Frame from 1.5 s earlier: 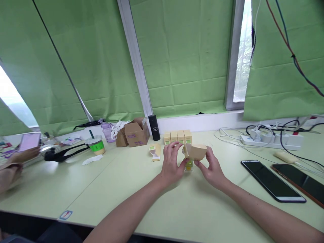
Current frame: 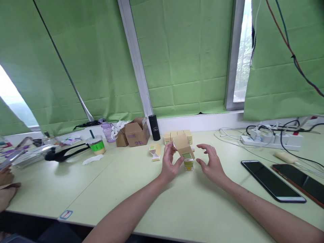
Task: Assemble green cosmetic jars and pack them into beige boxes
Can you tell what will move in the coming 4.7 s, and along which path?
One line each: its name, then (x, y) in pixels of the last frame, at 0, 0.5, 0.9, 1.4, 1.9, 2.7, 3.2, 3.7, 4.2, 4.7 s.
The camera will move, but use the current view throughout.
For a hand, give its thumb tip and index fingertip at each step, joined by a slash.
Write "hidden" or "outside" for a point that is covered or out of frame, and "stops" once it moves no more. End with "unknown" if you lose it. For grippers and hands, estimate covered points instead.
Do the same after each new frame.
small beige box with green label: (183, 146) (186, 152) (187, 153) (188, 153) (189, 153) (188, 153) (188, 153) (189, 153) stops
left hand: (184, 156)/(178, 143) (181, 152)/(176, 144) (183, 152)/(178, 147) (183, 153)/(180, 147) (187, 161)/(185, 149) (187, 159)/(185, 151) (187, 158)/(185, 152) (189, 160)/(186, 152) (193, 172)/(188, 147) (193, 167)/(187, 147)
right hand: (198, 158)/(197, 147) (197, 162)/(195, 147) (197, 162)/(191, 151) (197, 161)/(191, 152) (196, 159)/(193, 149) (195, 160)/(192, 150) (194, 160)/(192, 150) (194, 158)/(192, 150) (196, 155)/(195, 147) (196, 156)/(194, 148)

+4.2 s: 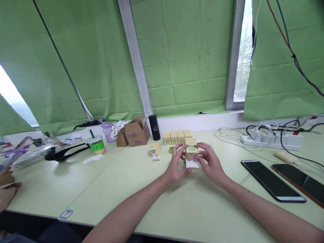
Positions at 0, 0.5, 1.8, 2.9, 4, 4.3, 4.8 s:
left hand: (193, 171)/(188, 146) (193, 166)/(188, 147) (188, 159)/(185, 150) stops

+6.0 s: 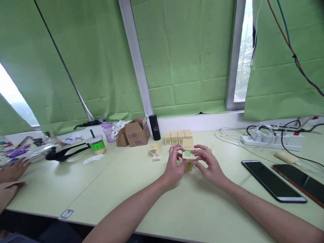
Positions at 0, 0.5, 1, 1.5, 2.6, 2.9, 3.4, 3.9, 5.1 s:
small beige box with green label: (188, 151) (187, 151) (185, 146) (180, 146) (186, 161) (186, 162) (186, 162) (187, 163) (191, 167)
green cosmetic jar: (189, 166) (189, 166) (189, 166) (189, 163) (198, 159) (198, 158) (198, 159) (199, 154) (194, 152)
left hand: (189, 159)/(185, 152) (188, 158)/(185, 152) (187, 157)/(182, 146) (182, 151)/(176, 146) (184, 162)/(182, 152) (181, 154)/(180, 153) (179, 156)/(181, 148) (179, 160)/(181, 149) (184, 163)/(185, 152)
right hand: (194, 160)/(191, 153) (194, 161)/(190, 153) (191, 165)/(187, 152) (191, 170)/(184, 157) (202, 162)/(198, 155) (202, 162)/(198, 156) (201, 161)/(198, 156) (201, 157)/(199, 151) (197, 155)/(194, 147)

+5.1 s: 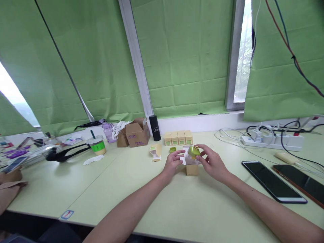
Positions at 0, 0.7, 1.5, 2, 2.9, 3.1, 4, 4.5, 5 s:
green cosmetic jar: (194, 152) (191, 160) (191, 162) stops
right hand: (197, 156)/(194, 148) (194, 162)/(192, 158) (192, 158)/(190, 161) (195, 156)/(191, 158) (198, 158)/(195, 153) (197, 159)/(195, 153) (196, 159)/(195, 153) (194, 158)/(193, 153) (191, 158)/(192, 154)

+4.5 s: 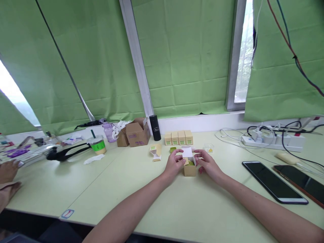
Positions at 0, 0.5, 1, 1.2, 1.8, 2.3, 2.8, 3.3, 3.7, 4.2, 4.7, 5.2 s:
right hand: (194, 158)/(194, 153) (191, 158)/(193, 154) (190, 159)/(192, 154) (190, 160)/(192, 154) (191, 159)/(192, 154) (194, 156)/(193, 153) (194, 159)/(193, 157) (195, 162)/(193, 162) (196, 164)/(194, 163) (196, 163)/(193, 163) (195, 164)/(193, 164) (197, 167)/(193, 165)

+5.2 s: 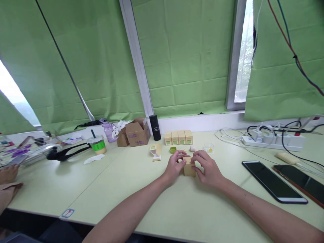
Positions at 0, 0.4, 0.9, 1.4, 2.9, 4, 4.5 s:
small beige box with green label: (189, 167) (189, 167) (190, 166) (190, 164) (193, 159) (197, 137) (197, 137)
left hand: (188, 160)/(186, 155) (188, 161)/(186, 155) (186, 157)/(185, 153) (184, 158)/(184, 153) (179, 160)/(181, 156) stops
right hand: (196, 167)/(192, 164) (197, 166)/(194, 167) (199, 162)/(195, 157) (196, 166)/(192, 155) (197, 164)/(195, 152) (203, 138)/(202, 134) (199, 141)/(198, 139)

